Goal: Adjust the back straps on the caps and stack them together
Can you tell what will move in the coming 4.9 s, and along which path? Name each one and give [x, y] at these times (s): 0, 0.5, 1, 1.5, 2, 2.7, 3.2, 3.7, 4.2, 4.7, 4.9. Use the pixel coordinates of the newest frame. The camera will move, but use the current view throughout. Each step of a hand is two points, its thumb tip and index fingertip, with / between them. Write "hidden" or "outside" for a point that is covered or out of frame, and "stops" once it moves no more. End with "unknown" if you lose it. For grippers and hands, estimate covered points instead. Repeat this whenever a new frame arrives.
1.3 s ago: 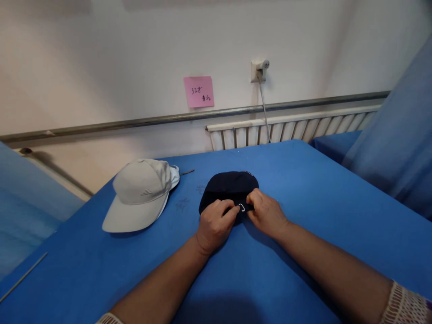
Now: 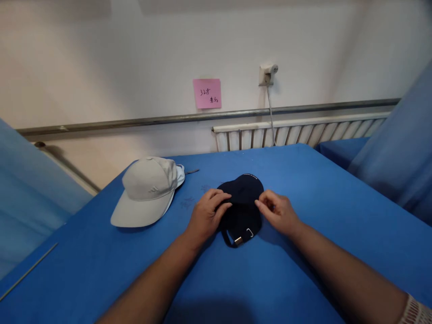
navy baseball cap: [241, 205] [235, 216] [232, 237] [237, 229] [238, 231] [228, 218] [230, 221] [226, 217] stops
left hand: [229, 203]/[232, 197] [230, 203]/[238, 201] [228, 200]/[237, 201] [216, 212]/[220, 211] [225, 217]/[228, 213] [200, 193]/[202, 195] [206, 204]/[204, 196] [199, 199]/[197, 196] [201, 200]/[199, 195] [218, 184]/[217, 180] [217, 178]/[216, 178]
right hand: [256, 207]/[259, 209] [258, 219]/[256, 219] [261, 198]/[254, 191] [253, 210]/[252, 214] [251, 210]/[248, 206] [254, 206]/[254, 207] [254, 209]/[254, 207] [252, 209]/[253, 209] [253, 209]/[253, 208] [243, 217]/[246, 207] [242, 217]/[247, 206]

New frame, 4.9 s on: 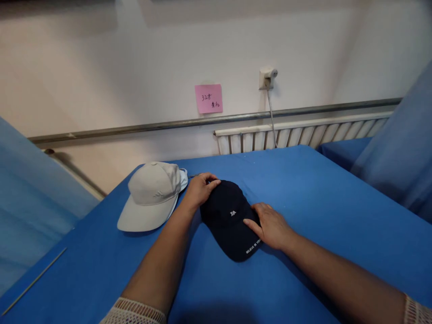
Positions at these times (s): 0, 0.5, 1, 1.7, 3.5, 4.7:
navy baseball cap: [230, 217] [228, 215] [226, 218] [231, 209] [308, 155] [308, 155]
left hand: [220, 182]/[220, 182] [215, 177]/[214, 178] [217, 178]/[217, 180] [211, 170]/[209, 167] [237, 202]/[240, 200] unknown
right hand: [246, 220]/[250, 209] [256, 215]/[266, 231] [251, 229]/[255, 233] [259, 223]/[263, 227] [279, 189]/[281, 185] [239, 227]/[235, 225]

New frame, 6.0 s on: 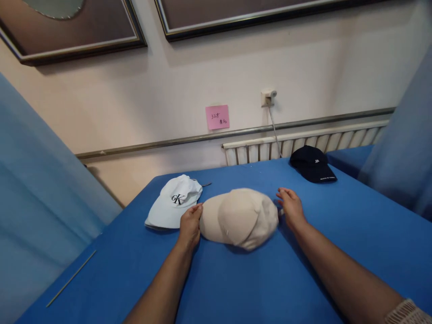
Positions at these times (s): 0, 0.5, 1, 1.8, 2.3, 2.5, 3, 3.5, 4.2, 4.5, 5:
beige baseball cap: [240, 219] [255, 227] [251, 213] [246, 196] stops
left hand: [204, 205]/[203, 205] [227, 197]/[227, 198] [249, 210]/[258, 213] [232, 201]/[226, 193] [231, 206]/[226, 194] [228, 206]/[224, 194] [246, 220]/[250, 217] [251, 226]/[250, 228] [255, 220]/[254, 211] stops
right hand: [279, 190]/[278, 190] [259, 201]/[255, 203] unknown

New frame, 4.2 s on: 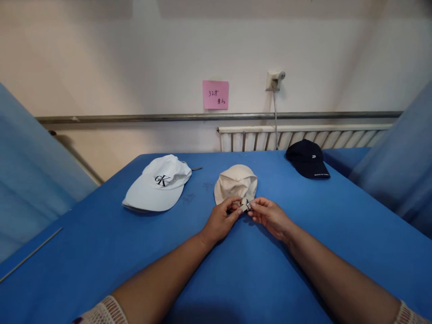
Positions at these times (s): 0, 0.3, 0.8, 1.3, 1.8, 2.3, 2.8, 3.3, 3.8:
right hand: [251, 203]/[252, 206] [250, 206]/[251, 206] [247, 210]/[247, 209] [249, 206]/[250, 206] [248, 207]/[248, 205] [245, 212]/[246, 208] [247, 209]/[247, 208] [246, 210]/[246, 207] [250, 206]/[250, 206]

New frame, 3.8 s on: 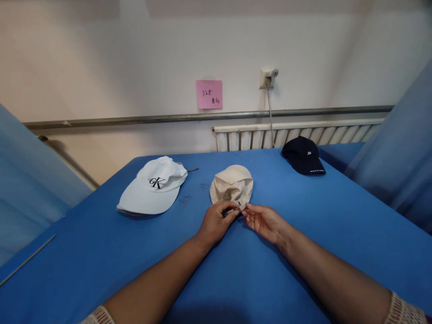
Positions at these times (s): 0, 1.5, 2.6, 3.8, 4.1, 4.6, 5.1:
left hand: [238, 212]/[239, 208] [239, 214]/[237, 208] [239, 215]/[240, 212] [236, 209]/[233, 202] [236, 209]/[235, 204] [238, 211]/[239, 204] [239, 213]/[241, 206]
right hand: [246, 206]/[246, 206] [242, 208]/[248, 207] [238, 211]/[246, 206] [239, 210]/[246, 201] [240, 211]/[245, 202] [242, 206]/[248, 201] [246, 203]/[247, 202]

